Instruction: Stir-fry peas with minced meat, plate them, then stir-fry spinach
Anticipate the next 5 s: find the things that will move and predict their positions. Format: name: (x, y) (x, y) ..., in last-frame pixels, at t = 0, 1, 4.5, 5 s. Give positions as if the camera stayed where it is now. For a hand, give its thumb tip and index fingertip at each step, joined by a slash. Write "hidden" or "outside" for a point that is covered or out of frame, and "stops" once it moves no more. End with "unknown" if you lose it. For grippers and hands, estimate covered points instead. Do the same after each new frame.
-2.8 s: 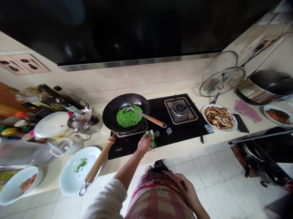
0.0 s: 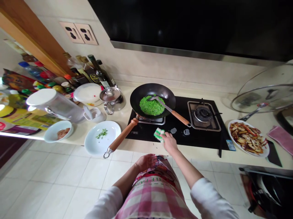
green and white striped cloth: (159, 134) (157, 134) outside outside
right hand: (166, 141)/(160, 135) (162, 141)/(158, 134) outside outside

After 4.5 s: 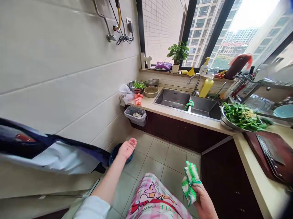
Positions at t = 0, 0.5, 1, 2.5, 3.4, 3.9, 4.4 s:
green and white striped cloth: (190, 181) (208, 124) (181, 111) (210, 131) (199, 121) stops
small knife with cream handle: hidden hidden (222, 110) (222, 110) (223, 109) (223, 109) (202, 101)
cream-handled peeler: hidden hidden (227, 110) (227, 110) (222, 112) (220, 113) (206, 101)
left hand: (129, 142)/(132, 137) (138, 109)/(133, 106) unknown
right hand: (191, 186)/(192, 180) (206, 122)/(210, 123) (179, 112)/(180, 109) (215, 126)/(214, 128) unknown

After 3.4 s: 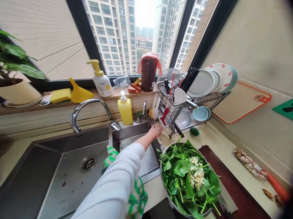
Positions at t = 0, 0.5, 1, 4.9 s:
green and white striped cloth: (136, 198) (136, 198) (136, 198) (93, 187)
small knife with cream handle: (158, 136) (159, 136) (119, 174) hidden
cream-handled peeler: (160, 139) (158, 143) (124, 178) hidden
left hand: (161, 135)/(165, 131) (158, 140)/(157, 137) (123, 195)/(125, 168) outside

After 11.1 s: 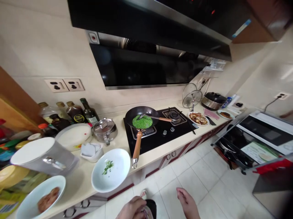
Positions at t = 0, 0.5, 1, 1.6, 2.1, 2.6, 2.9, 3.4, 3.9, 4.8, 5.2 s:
metal spatula with wooden handle: (155, 117) (155, 117) (155, 117) (155, 117) (157, 118) (170, 117) (156, 110) (152, 110) (166, 111) (157, 111) (158, 111)
left hand: (144, 205)/(149, 197) (169, 156)/(172, 151) (166, 151)/(165, 149) (162, 150)/(161, 147) (161, 149)/(160, 146) (161, 149)/(161, 146) (159, 152)/(159, 149) (153, 159)/(153, 157) (155, 156)/(155, 154) (157, 159)/(156, 157) (158, 159)/(158, 157)
right hand: (178, 190)/(176, 190) (167, 135)/(168, 133) (164, 133)/(165, 132) (165, 133)/(164, 132) (169, 120)/(164, 119) (183, 119)/(179, 119) (165, 112)/(162, 112) (158, 104)/(157, 106) (175, 111)/(173, 114) (166, 107)/(164, 109) (167, 108)/(165, 110)

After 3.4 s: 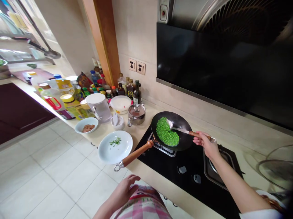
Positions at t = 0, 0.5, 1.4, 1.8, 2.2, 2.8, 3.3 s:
metal spatula with wooden handle: (185, 131) (196, 160) (188, 140) (192, 140) (195, 142) (185, 145) (185, 147)
left hand: (138, 185)/(141, 180) (143, 184)/(146, 180) (141, 189)/(144, 186) (142, 190)/(146, 188) (145, 189)/(148, 187) (146, 187)/(149, 184) (154, 190)/(156, 187)
right hand: (199, 131)/(196, 132) (214, 181)/(206, 180) (205, 148)/(201, 146) (209, 148)/(206, 148) (211, 150)/(207, 149) (193, 166)/(187, 159) outside/(243, 211)

